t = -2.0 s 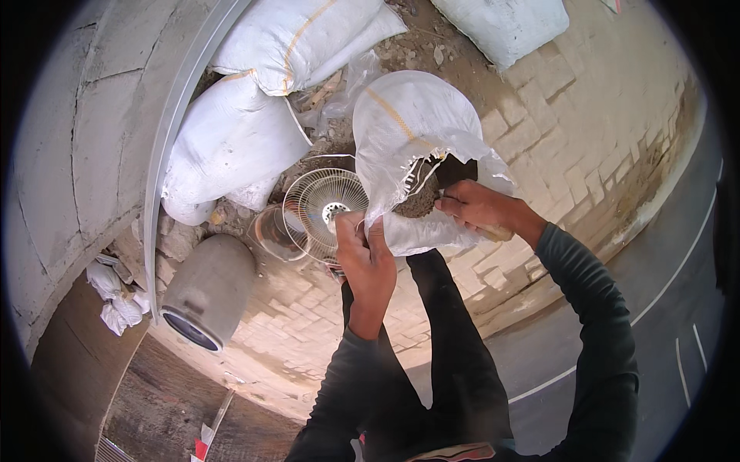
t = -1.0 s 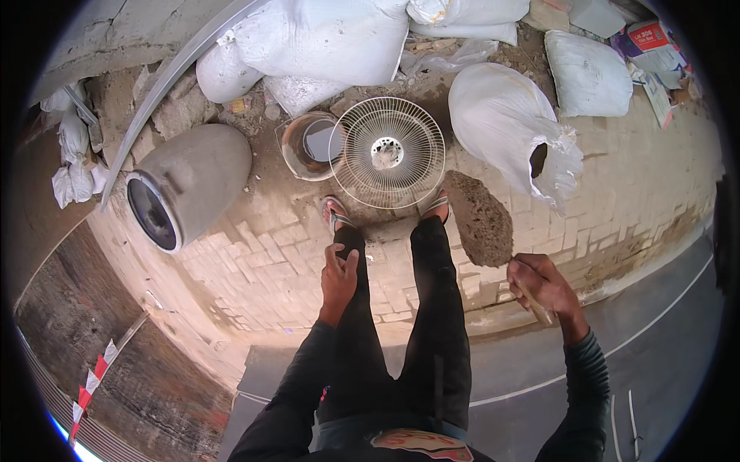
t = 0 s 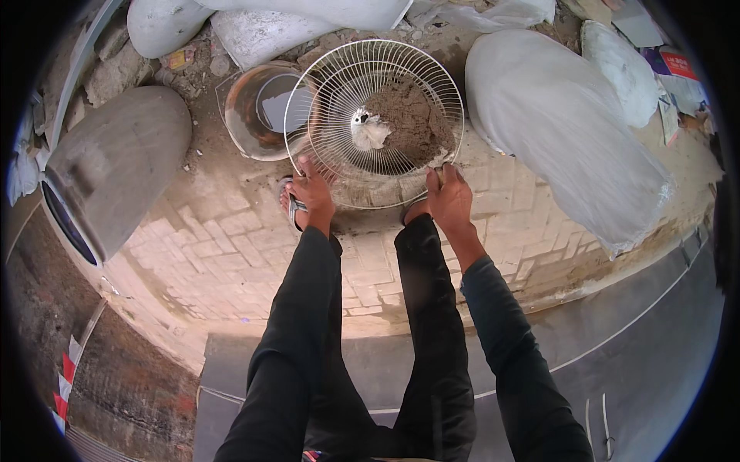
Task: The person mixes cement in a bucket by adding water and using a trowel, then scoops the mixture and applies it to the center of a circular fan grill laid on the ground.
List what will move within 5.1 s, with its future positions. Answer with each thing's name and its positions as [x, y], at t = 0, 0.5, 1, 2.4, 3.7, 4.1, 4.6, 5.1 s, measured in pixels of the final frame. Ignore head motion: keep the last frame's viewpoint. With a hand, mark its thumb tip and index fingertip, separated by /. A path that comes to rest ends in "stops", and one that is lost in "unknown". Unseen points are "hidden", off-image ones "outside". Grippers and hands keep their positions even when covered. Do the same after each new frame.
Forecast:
trowel with wooden handle: [432, 150] [454, 185] [519, 152] [481, 172] [473, 176] hidden hidden [474, 259]
round white wire fan grill: [372, 125] [368, 145] [372, 160] [380, 151] [297, 266] hidden [37, 290] [224, 250]
left hand: [304, 155]/[308, 158] [291, 167]/[307, 168] [287, 172]/[303, 175] [284, 143]/[290, 146] [245, 277]/[261, 274] [62, 311]/[69, 307] [66, 267]/[71, 258] [210, 264]/[219, 261]
right hand: [430, 171]/[442, 174] [447, 217]/[462, 220] [467, 188]/[477, 189] [464, 211]/[471, 211] [436, 257]/[454, 243] unknown

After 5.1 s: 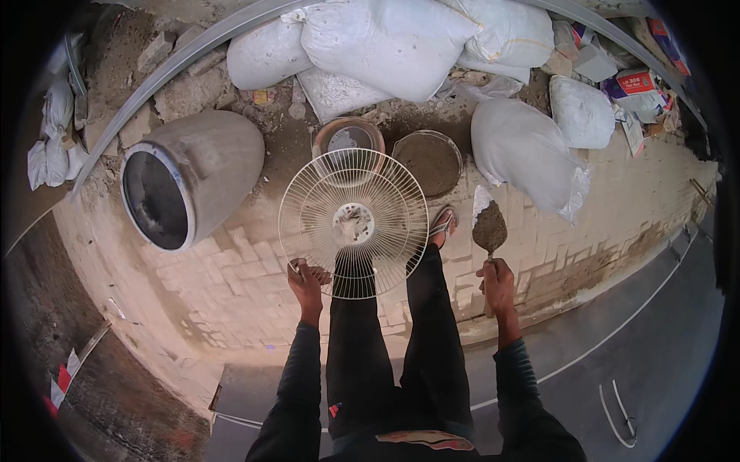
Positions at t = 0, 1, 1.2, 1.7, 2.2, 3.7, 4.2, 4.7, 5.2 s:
trowel with wooden handle: [489, 231] [436, 186] [436, 186] [436, 186] [436, 186] [431, 174] [441, 162] [436, 175] [435, 161]
round white wire fan grill: [354, 224] [305, 245] [286, 253] [284, 266] [300, 260] [310, 237] [338, 172] stops
orange plastic bucket: [348, 150] [348, 150] [345, 150] [368, 179] [395, 182] [343, 168] stops
left hand: [299, 258]/[302, 260] [298, 307]/[303, 309] [276, 315]/[283, 318] [262, 326]/[266, 328] [264, 320]/[267, 324] [289, 292]/[292, 296] [314, 216]/[315, 215] [294, 211]/[293, 212] [367, 245]/[360, 241]
right hand: [487, 262]/[484, 265] [371, 185]/[375, 185] [364, 171]/[367, 169] [382, 215]/[378, 212] [399, 219]/[397, 219] [421, 191]/[431, 183] [461, 178]/[461, 168] [455, 209]/[455, 194] [458, 187]/[456, 178]

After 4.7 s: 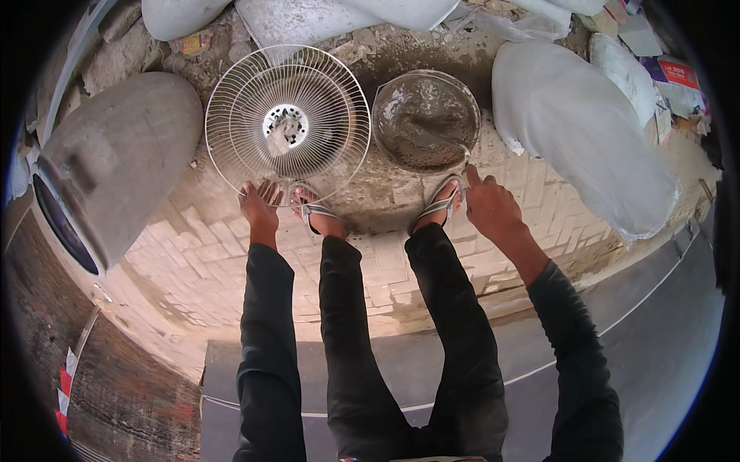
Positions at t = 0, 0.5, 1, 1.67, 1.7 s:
trowel with wooden handle: [449, 139] [451, 120] [444, 125] [436, 139] [435, 140]
left hand: [246, 183]/[248, 183] [344, 230]/[334, 223] [416, 170]/[410, 162] [451, 167]/[435, 156] [449, 167]/[433, 157]
right hand: [472, 193]/[475, 170] [485, 165]/[481, 150] [493, 157]/[481, 140] [446, 135]/[457, 133] [455, 136]/[466, 134]

